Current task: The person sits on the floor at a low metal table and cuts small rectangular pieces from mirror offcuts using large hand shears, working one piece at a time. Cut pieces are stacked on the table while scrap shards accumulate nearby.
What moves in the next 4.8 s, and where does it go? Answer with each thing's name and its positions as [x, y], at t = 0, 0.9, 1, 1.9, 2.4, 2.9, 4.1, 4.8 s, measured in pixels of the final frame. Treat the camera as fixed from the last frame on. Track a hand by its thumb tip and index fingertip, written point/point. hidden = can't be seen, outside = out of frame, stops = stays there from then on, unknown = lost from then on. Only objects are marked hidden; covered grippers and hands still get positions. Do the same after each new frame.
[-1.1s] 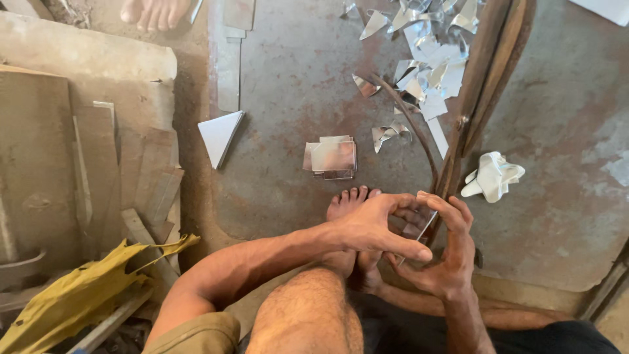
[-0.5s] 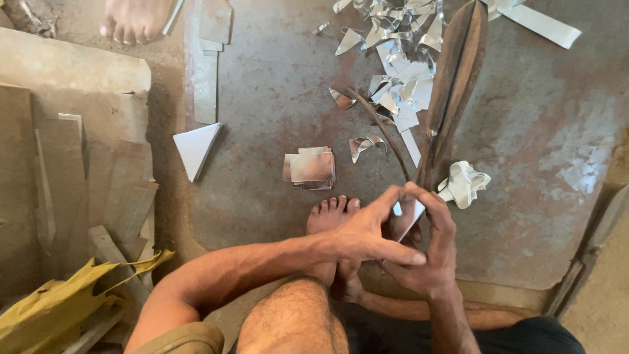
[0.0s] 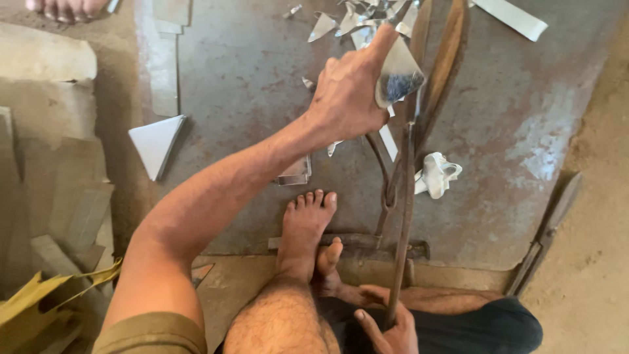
small shiny mirror piece: [399, 75] [410, 90] [412, 90] [403, 111] [378, 200] [407, 238] [396, 79] [402, 89]
large rusty hand shears: [410, 133] [414, 134] [415, 135] [412, 136] [410, 130] [410, 130] [416, 128] [421, 139]
left hand: [384, 102]/[389, 40] [389, 120]/[398, 65] [397, 120]/[401, 65] [402, 141]/[389, 86] [391, 238]/[392, 194] [386, 234]/[401, 207] [382, 83]/[380, 73] [385, 93]/[380, 86]
right hand: [362, 308]/[368, 286] [370, 282]/[368, 266] [372, 275]/[378, 254] [367, 278]/[389, 252] [354, 257]/[412, 222] [378, 270]/[416, 201] [387, 310]/[372, 301] [380, 257]/[393, 235]

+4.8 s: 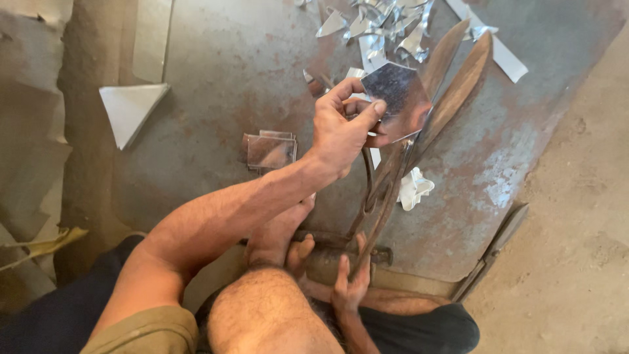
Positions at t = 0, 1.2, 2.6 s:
small shiny mirror piece: [397, 102] hidden [382, 176]
left hand: [381, 104]/[377, 96] [358, 243]/[381, 230] [380, 198]/[365, 132]
right hand: [345, 259]/[360, 239] [352, 255]/[360, 248] [379, 201]/[380, 201]

